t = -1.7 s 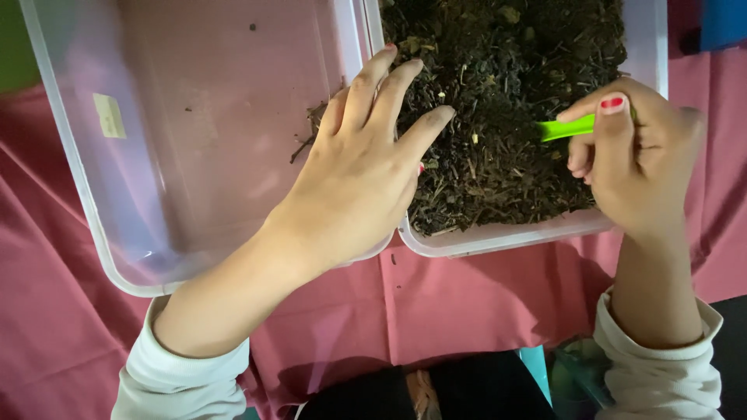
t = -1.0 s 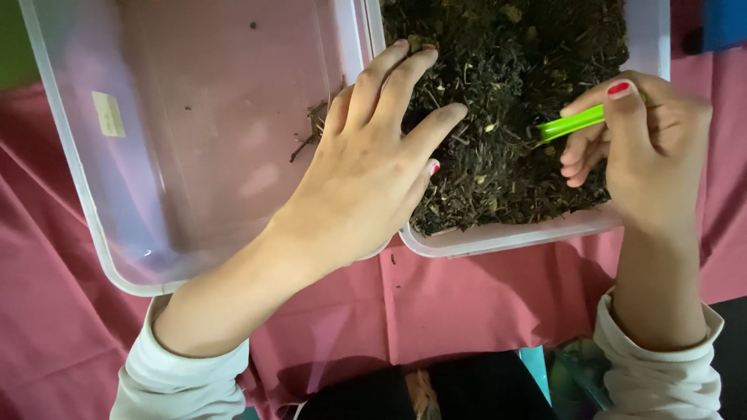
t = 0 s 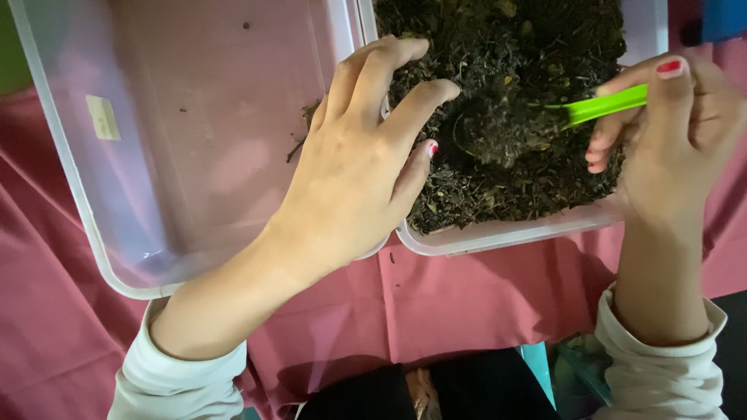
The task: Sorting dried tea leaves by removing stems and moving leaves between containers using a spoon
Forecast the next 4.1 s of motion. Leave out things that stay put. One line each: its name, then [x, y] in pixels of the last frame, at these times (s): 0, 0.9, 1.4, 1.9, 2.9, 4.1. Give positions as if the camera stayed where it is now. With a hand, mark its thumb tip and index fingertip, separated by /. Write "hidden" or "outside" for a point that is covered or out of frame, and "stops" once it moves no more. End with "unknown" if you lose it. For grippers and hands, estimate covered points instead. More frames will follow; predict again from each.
green plastic spoon: [578, 112] [583, 106] [574, 109] [575, 102] [575, 109] [606, 80]
right hand: [671, 55]/[605, 93] [681, 57]/[616, 87] [679, 63]/[615, 85] [683, 58]/[616, 81] [679, 69]/[610, 91] [736, 95]/[668, 80]

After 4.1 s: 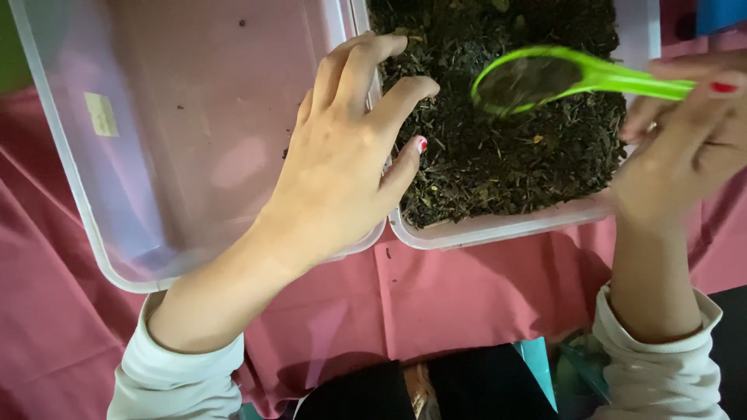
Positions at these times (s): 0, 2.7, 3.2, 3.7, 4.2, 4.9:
green plastic spoon: [598, 75] hidden hidden hidden [611, 60] [541, 130]
left hand: [413, 139]/[429, 91] [412, 146]/[426, 102] [413, 148]/[427, 103] [411, 148]/[424, 104] [413, 137]/[431, 90] [440, 154]/[450, 138]

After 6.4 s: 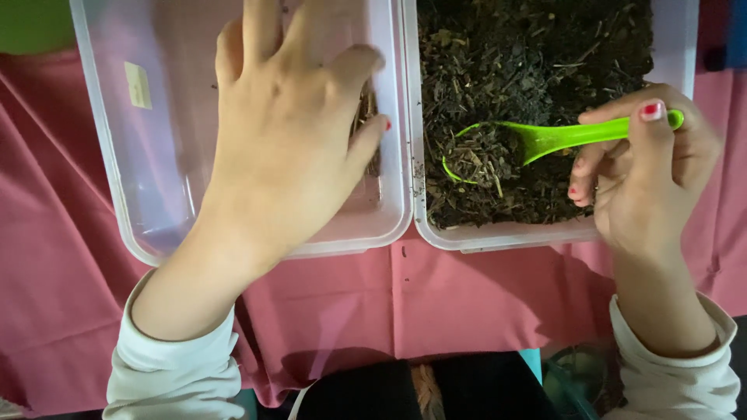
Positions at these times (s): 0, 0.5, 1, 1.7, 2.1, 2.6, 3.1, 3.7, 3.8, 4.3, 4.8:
green plastic spoon: [560, 136] [564, 136] [561, 137] [562, 137] [557, 143] [552, 145] [550, 144] [547, 145] [548, 145] [546, 144] [560, 141]
pale tea stem: [497, 182] [512, 194] [527, 207] hidden hidden hidden hidden hidden hidden hidden hidden
left hand: [382, 118]/[366, 81] [527, 159]/[487, 195] [534, 196]/[508, 207] [436, 147]/[428, 89] [533, 155]/[522, 180] [530, 155]/[510, 186] [516, 157]/[524, 155] [515, 190]/[514, 184] [509, 195]/[510, 188] [362, 113]/[355, 112] [432, 152]/[434, 112]
right hand: [646, 96]/[589, 125] [647, 95]/[585, 126] [648, 96]/[586, 125] [649, 96]/[589, 125] [635, 99]/[576, 130] [628, 99]/[572, 131] [624, 99]/[571, 133] [622, 103]/[578, 142] [621, 102]/[573, 139] [627, 100]/[571, 132] [649, 110]/[592, 129]

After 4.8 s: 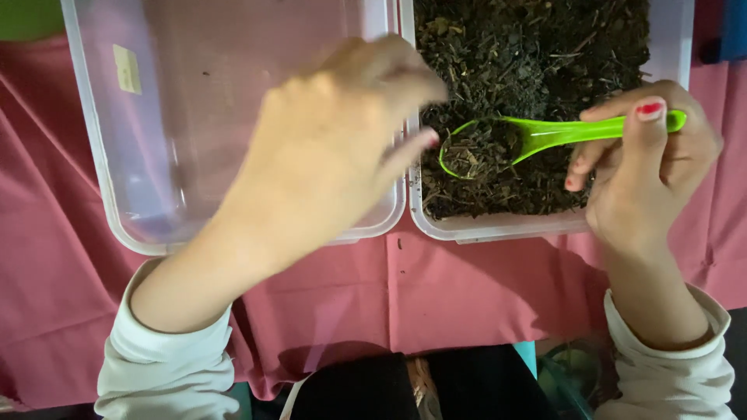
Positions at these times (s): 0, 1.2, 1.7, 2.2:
green plastic spoon: [558, 133] [584, 153] [511, 188] [560, 194]
left hand: [430, 143]/[432, 101] [421, 115]/[445, 114] [442, 116]/[446, 116] [442, 123]/[450, 113]
right hand: [647, 100]/[589, 121] [617, 231]/[605, 203] [533, 202]/[509, 196] [582, 267]/[555, 183]

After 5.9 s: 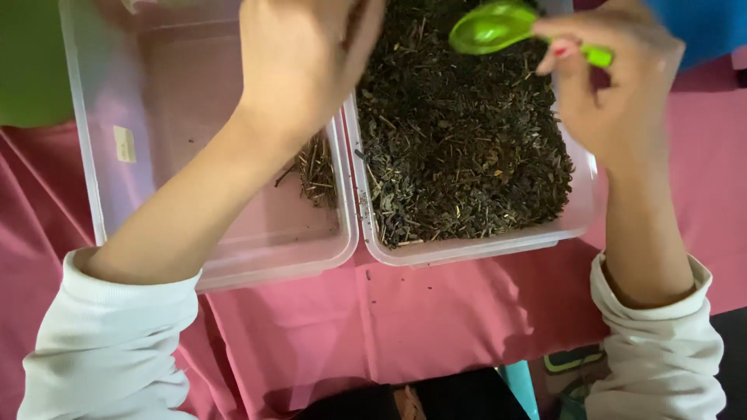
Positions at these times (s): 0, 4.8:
green plastic spoon: [532, 29] [515, 41]

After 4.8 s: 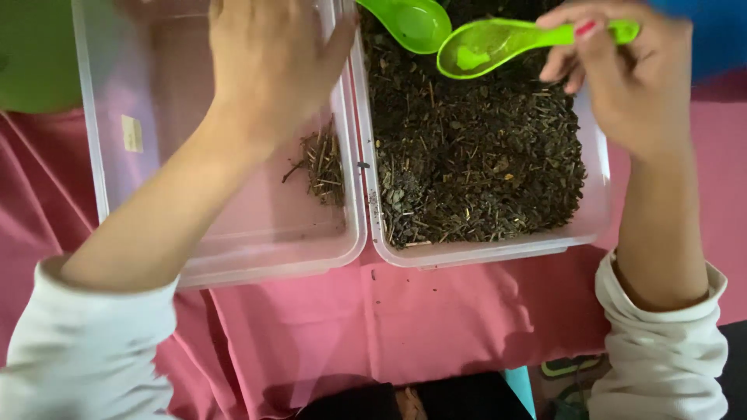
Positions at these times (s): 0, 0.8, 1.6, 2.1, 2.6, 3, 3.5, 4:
green plastic spoon: [535, 37] [434, 133] [460, 159] [470, 165] [466, 170] [480, 153] [507, 144] [501, 148]
right hand: [577, 18]/[547, 19] [454, 171]/[432, 136] [481, 166]/[462, 156] [481, 147]/[462, 157] [484, 152]/[462, 166] [523, 125]/[492, 147] [559, 113]/[526, 137] [557, 114]/[522, 133]

